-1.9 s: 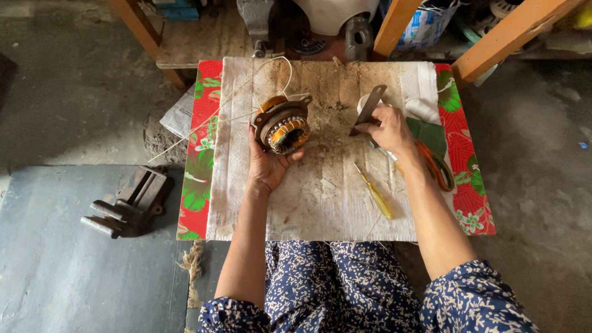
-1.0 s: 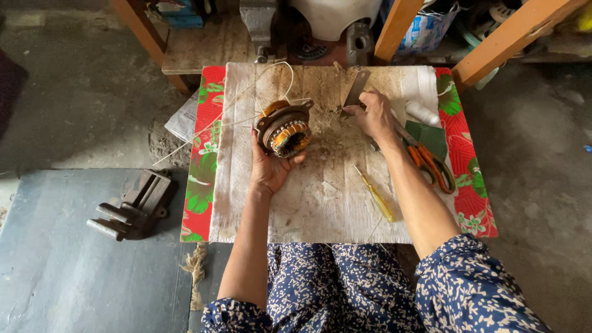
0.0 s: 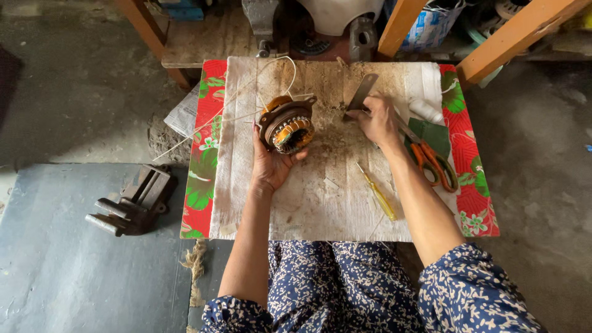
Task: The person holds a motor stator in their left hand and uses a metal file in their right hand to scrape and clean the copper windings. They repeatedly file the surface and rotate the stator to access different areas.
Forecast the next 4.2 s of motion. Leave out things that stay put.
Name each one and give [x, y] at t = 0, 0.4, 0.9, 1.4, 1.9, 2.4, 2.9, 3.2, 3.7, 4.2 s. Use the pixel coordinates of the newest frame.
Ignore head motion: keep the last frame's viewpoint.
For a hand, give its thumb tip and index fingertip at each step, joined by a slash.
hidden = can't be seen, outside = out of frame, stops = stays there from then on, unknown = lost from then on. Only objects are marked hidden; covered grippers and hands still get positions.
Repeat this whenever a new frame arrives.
flat metal file (steel ruler): [361, 96] [358, 106] [360, 118] [349, 100] [351, 99] [350, 103] [345, 97] [330, 112] [327, 106] [324, 104]
right hand: [347, 114]/[350, 107] [351, 122]/[349, 117] [344, 132]/[345, 135] [343, 114]/[344, 115] [343, 112]/[344, 115] [340, 118]/[340, 116] [340, 115]/[335, 112] [324, 127]/[323, 120] [326, 126]/[322, 125] [318, 116]/[317, 118]

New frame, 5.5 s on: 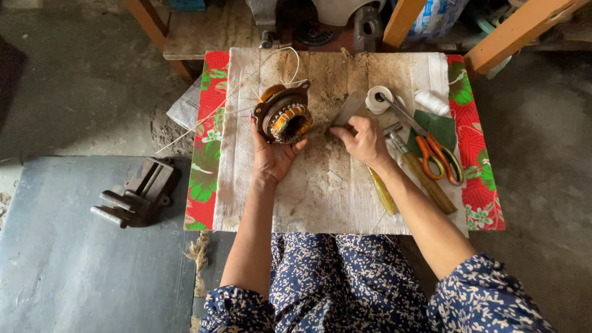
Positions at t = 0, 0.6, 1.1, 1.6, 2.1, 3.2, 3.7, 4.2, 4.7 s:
flat metal file (steel ruler): [347, 111] [365, 103] [361, 105] [366, 102] [370, 100] [379, 104] [371, 105] [368, 89] [360, 93]
right hand: [332, 128]/[334, 129] [347, 124]/[348, 125] [348, 120]/[352, 119] [355, 116]/[352, 115] [360, 116]/[364, 114] [367, 121]/[366, 117] [361, 120]/[361, 118] [352, 106]/[352, 99] [350, 106]/[361, 113]

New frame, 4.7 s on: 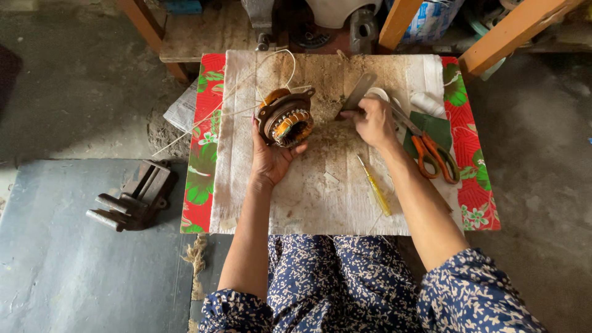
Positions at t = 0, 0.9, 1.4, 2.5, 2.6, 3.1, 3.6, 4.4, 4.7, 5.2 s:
flat metal file (steel ruler): [356, 96] [348, 126] [346, 133] [329, 147] [335, 134] [334, 138] [344, 143] [338, 137] [339, 114] [328, 116]
right hand: [346, 109]/[358, 116] [341, 147]/[348, 149] [340, 150]/[360, 154] [327, 165]/[328, 162] [326, 150]/[331, 155] [328, 158]/[332, 161] [338, 154]/[341, 156] [329, 161]/[336, 167] [336, 120]/[335, 119] [323, 128]/[324, 126]

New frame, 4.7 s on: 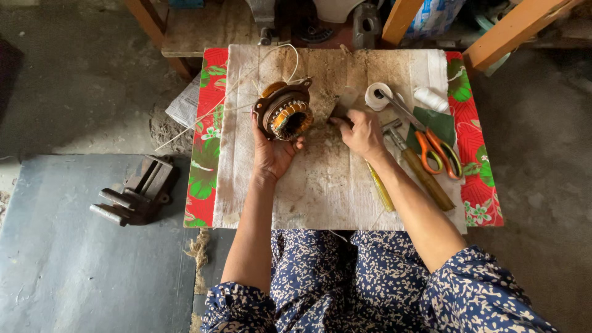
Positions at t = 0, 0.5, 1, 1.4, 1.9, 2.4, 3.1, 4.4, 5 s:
flat metal file (steel ruler): [340, 108] [329, 110] [338, 106] [330, 106] [346, 95] [351, 88] [349, 79] [361, 81] [373, 74]
right hand: [337, 114]/[336, 113] [324, 122]/[325, 120] [334, 118]/[331, 118] [326, 122]/[328, 123] [335, 117]/[336, 117] [339, 104]/[347, 108] [333, 87]/[340, 87] [346, 94]/[357, 92] [355, 81]/[359, 86]

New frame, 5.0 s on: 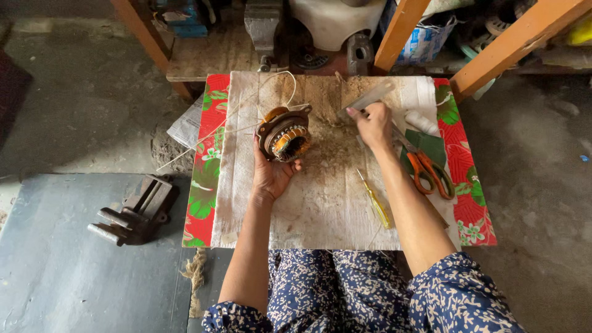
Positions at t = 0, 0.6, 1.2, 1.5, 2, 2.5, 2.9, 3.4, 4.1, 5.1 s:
motor stator with copper windings: [284, 133] [284, 134] [284, 132] [284, 133] [284, 133] [284, 133] [292, 135] [297, 138] [310, 143] [326, 158]
flat metal file (steel ruler): [366, 100] [368, 93] [346, 97] [352, 99] [375, 96] [367, 116] [367, 148] [364, 158] [384, 155] [388, 151]
left hand: [253, 136]/[288, 132] [252, 136]/[288, 132] [252, 136]/[287, 131] [252, 136]/[286, 130] [252, 137]/[285, 130] [253, 135]/[289, 130] [254, 141]/[293, 130] [273, 143]/[284, 132] [293, 145]/[296, 154] [321, 187]/[314, 136]
right hand: [349, 106]/[354, 111] [351, 103]/[357, 101] [330, 113]/[336, 117] [340, 115]/[343, 112] [356, 112]/[359, 105] [350, 122]/[351, 116] [354, 144]/[355, 140] [381, 149]/[371, 139] [348, 152]/[341, 150] [358, 175]/[353, 179]

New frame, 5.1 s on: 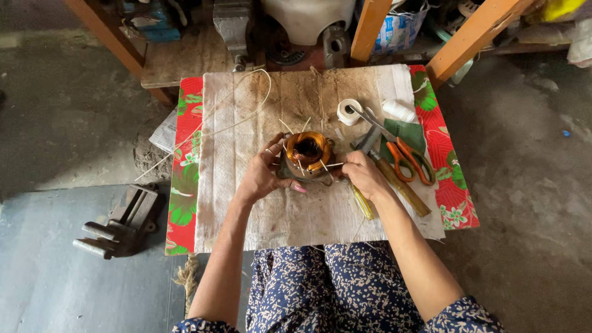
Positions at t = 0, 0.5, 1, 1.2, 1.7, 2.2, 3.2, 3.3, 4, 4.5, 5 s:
flat metal file (steel ruler): [367, 143] [369, 145] [371, 144] [369, 144] [367, 147] [360, 146] [342, 150] [341, 152] [349, 154] [350, 146] [351, 147]
left hand: [301, 185]/[290, 135] [296, 182]/[292, 132] [300, 182]/[270, 134] [297, 182]/[273, 150] [258, 145]/[254, 157] [255, 144]/[253, 157] [251, 144]/[251, 151] [252, 144]/[252, 155] stops
right hand: [340, 170]/[335, 174] [344, 168]/[333, 168] [347, 149]/[342, 143] [356, 149]/[347, 139] [360, 155]/[360, 138] [358, 154]/[353, 142] [352, 153]/[346, 135] [350, 155]/[344, 135] [361, 150]/[359, 130] [361, 147]/[361, 134] [364, 147]/[368, 135]

